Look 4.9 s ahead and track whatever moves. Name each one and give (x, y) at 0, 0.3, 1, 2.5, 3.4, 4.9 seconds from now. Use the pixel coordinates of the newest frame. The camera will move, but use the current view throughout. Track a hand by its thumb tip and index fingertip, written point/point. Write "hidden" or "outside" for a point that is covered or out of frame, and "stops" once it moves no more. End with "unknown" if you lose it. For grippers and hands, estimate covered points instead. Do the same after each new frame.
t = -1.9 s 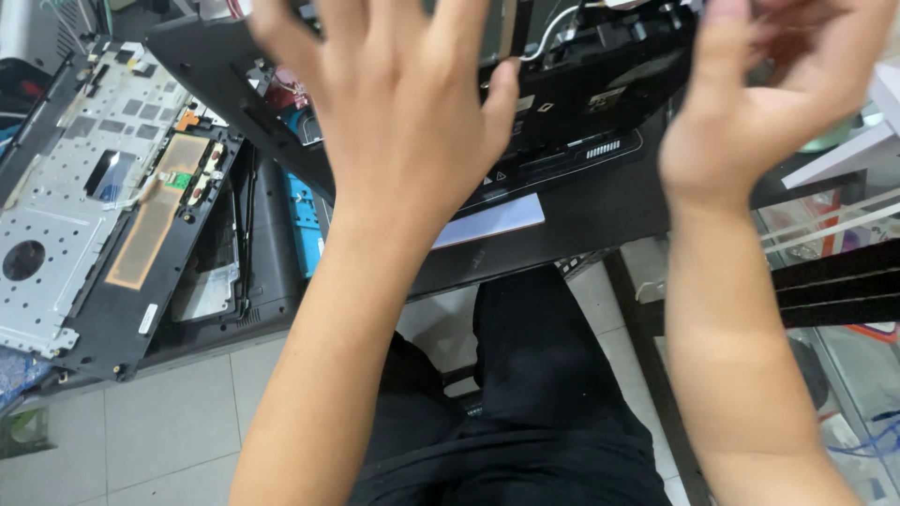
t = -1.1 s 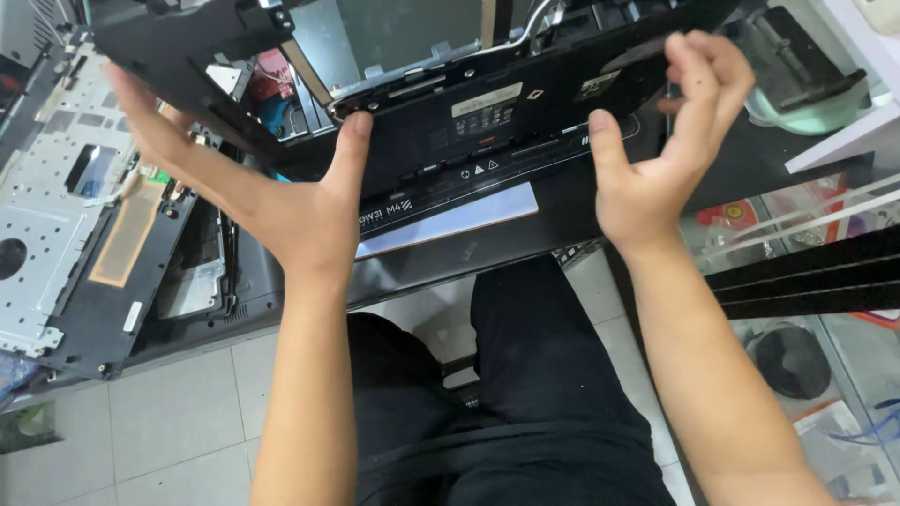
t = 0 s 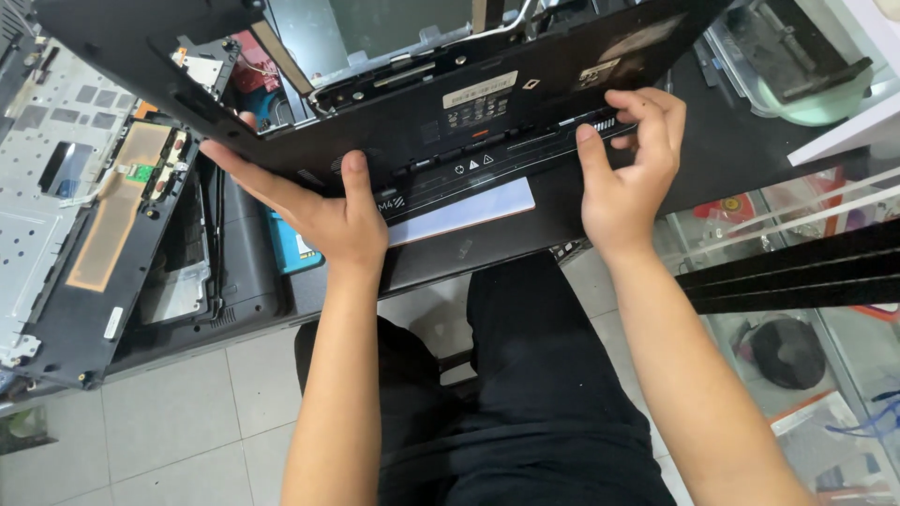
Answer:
black Acer laptop with open chassis: (429, 87) (431, 90) (498, 94) (524, 89) stops
left hand: (356, 151)/(214, 160) (360, 166)/(283, 156) (461, 45)/outside (478, 18)/(445, 1) (482, 17)/(447, 3) (493, 7)/outside
right hand: (581, 129)/(607, 103) (570, 86)/(571, 59) (550, 40)/(532, 22) (574, 12)/(561, 9) (548, 12)/(552, 14) (561, 14)/(567, 19)

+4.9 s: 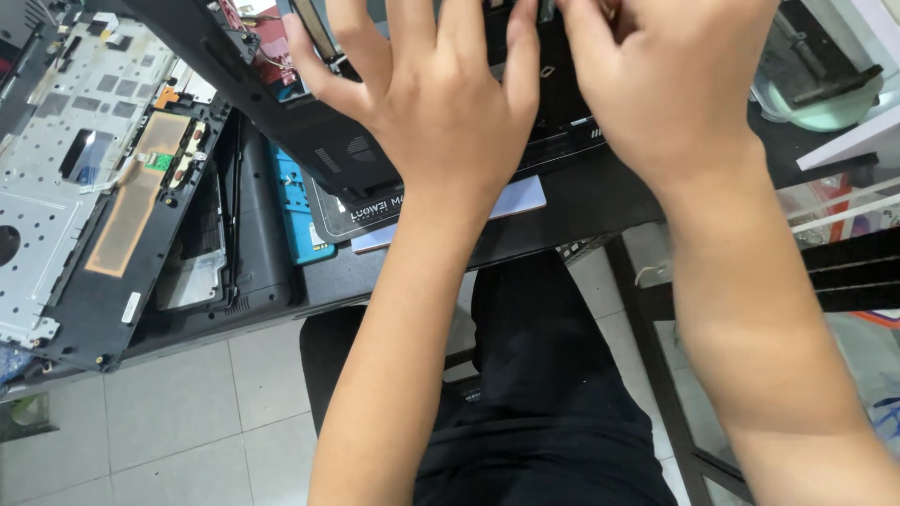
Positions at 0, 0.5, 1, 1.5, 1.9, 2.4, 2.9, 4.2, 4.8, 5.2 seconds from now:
black Acer laptop with open chassis: (551, 82) (322, 124) (327, 130) (327, 128) (324, 127) (324, 125) (543, 80) (458, 78) (469, 96) (469, 74)
left hand: outside (521, 3)/outside outside (515, 6)/outside (516, 2)/outside (515, 6)/outside (514, 11)/outside (234, 174)/(247, 145) (345, 136)/(342, 152) (330, 113)/(320, 122)
right hand: (587, 3)/(593, 7) (551, 27)/(551, 27) (537, 32)/(545, 15) (530, 70)/(542, 63) (548, 36)/(558, 41) (558, 22)/(581, 38) (610, 26)/(638, 55) outside (604, 35)/(602, 16) outside

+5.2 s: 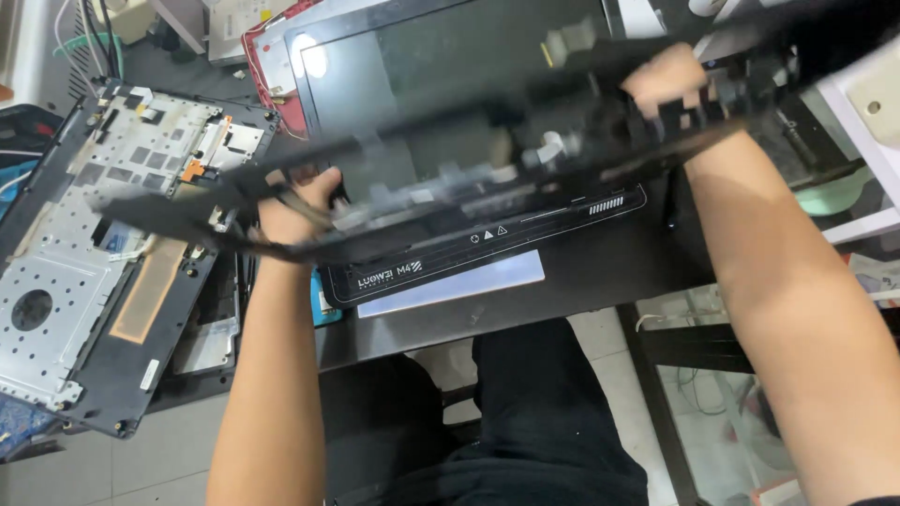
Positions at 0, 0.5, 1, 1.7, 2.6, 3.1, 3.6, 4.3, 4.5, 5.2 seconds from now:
black Acer laptop with open chassis: (471, 141) (477, 132) (485, 164) (480, 163) (484, 165) (475, 170) (457, 174) (462, 172) (468, 168) (477, 163)
left hand: (336, 175)/(326, 181) (292, 100)/(282, 90) (294, 100)/(288, 83) (302, 121)/(294, 101) (323, 151)/(300, 116) (329, 154)/(300, 109) (329, 155)/(311, 121) (329, 156)/(317, 126) (329, 155)/(316, 124) (331, 164)/(322, 130)
right hand: (605, 69)/(610, 73) (631, 12)/(628, 11) outside (636, 6)/(638, 11) (665, 65)/outside (502, 360)/(514, 328) (488, 364)/(502, 330) (509, 349)/(506, 329) (508, 349)/(504, 329) (632, 283)/(642, 256)

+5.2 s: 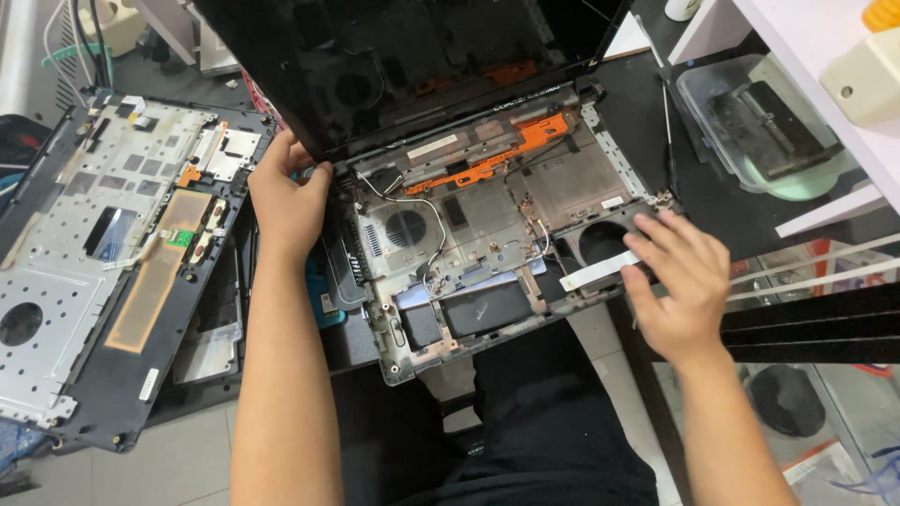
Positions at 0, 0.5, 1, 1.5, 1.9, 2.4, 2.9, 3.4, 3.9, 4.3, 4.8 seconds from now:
black Acer laptop with open chassis: (471, 157) (477, 153) (461, 162) (446, 175) (464, 167) (467, 166) (468, 165) (468, 160) (474, 156) (480, 154) (468, 157)
left hand: (325, 167)/(315, 133) (331, 160)/(324, 136) (369, 244)/(338, 208) (371, 363)/(340, 335) (284, 315)/(293, 293) (289, 264)/(298, 265) (295, 266)/(292, 267) (283, 263)/(286, 266) (298, 258)/(295, 263) (311, 234)/(314, 238) (592, 215)/(595, 219)
right hand: (624, 263)/(631, 238) (595, 298)/(617, 249) (596, 297)/(610, 250) (612, 280)/(624, 254) (662, 254)/(702, 220) (656, 259)/(691, 231) (655, 259)/(681, 240) (653, 257)/(675, 238) (654, 256)/(676, 239) (660, 256)/(683, 241) (646, 256)/(669, 230)

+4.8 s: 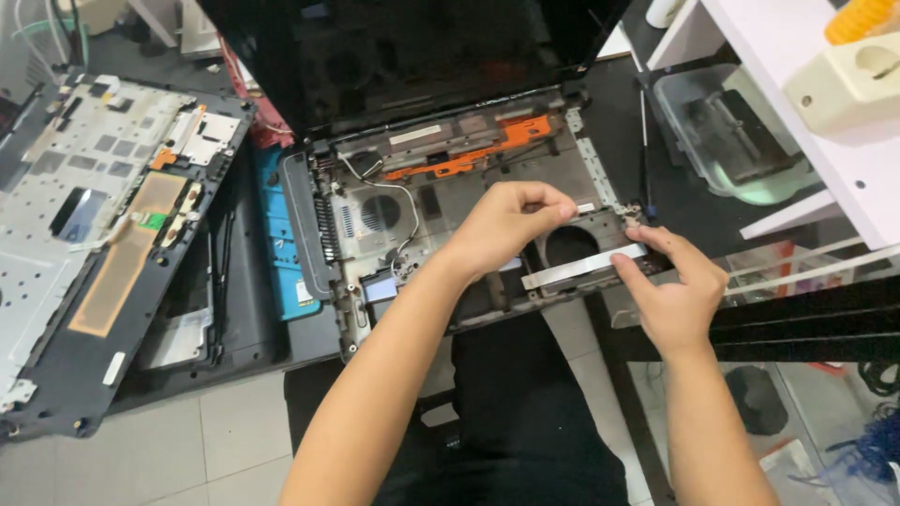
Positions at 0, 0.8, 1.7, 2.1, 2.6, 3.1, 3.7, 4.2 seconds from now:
long thin screwdriver with dark blue handle: (645, 152) (656, 111) (659, 251) (659, 251) (659, 249) (662, 232) (717, 199) (696, 35)
left hand: (566, 211)/(570, 215) (542, 192)/(547, 197) (547, 194)/(552, 199) (549, 196)/(553, 201) (546, 199)/(551, 202) (539, 204)/(546, 209) (532, 189)/(549, 187) (544, 202)/(554, 193)
right hand: (619, 253)/(641, 228) (673, 158)/(686, 158) (715, 276)/(720, 277) (713, 274)/(720, 277) (711, 272)/(723, 271) (722, 245)/(743, 245) (782, 198)/(817, 189) (729, 11)/(751, 18)

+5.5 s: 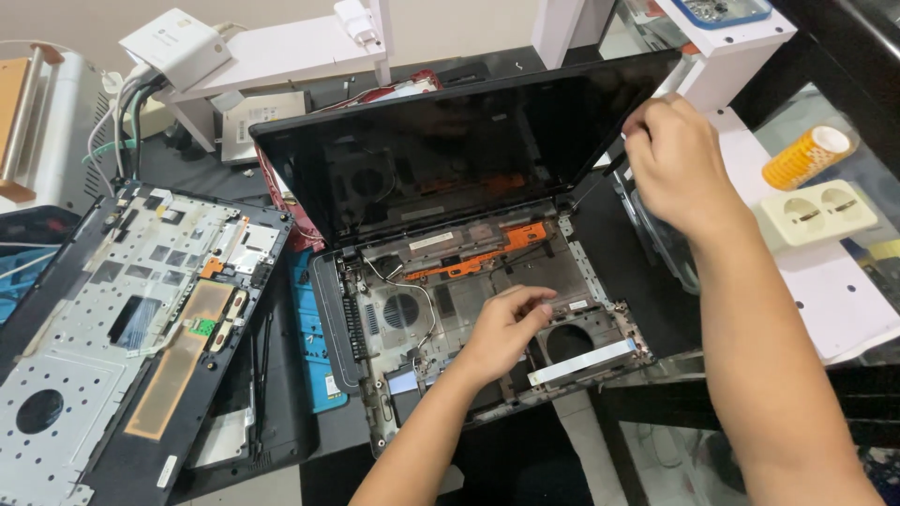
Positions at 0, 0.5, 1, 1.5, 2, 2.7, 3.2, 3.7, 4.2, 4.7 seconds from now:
long thin screwdriver with dark blue handle: (616, 163) (627, 158) (662, 238) (652, 267) (624, 292) (629, 297) (630, 297) (628, 303) (628, 309) (651, 308)
left hand: (549, 310)/(553, 295) (547, 311)/(551, 296) (540, 301)/(539, 275) (538, 313)/(533, 291) (487, 336)/(478, 330) (298, 364)/(302, 360) (305, 359)/(301, 363) (303, 354)/(297, 354) (537, 308)/(533, 306) (532, 305)/(534, 305)
right hand: (635, 131)/(638, 132) (643, 138)/(650, 130) (723, 200)/(728, 196) (705, 248)/(708, 237) (675, 285)/(677, 273) (680, 287)/(684, 275) (679, 292)/(683, 279) (678, 292)/(681, 285) (676, 291)/(678, 284) (721, 302)/(732, 300)

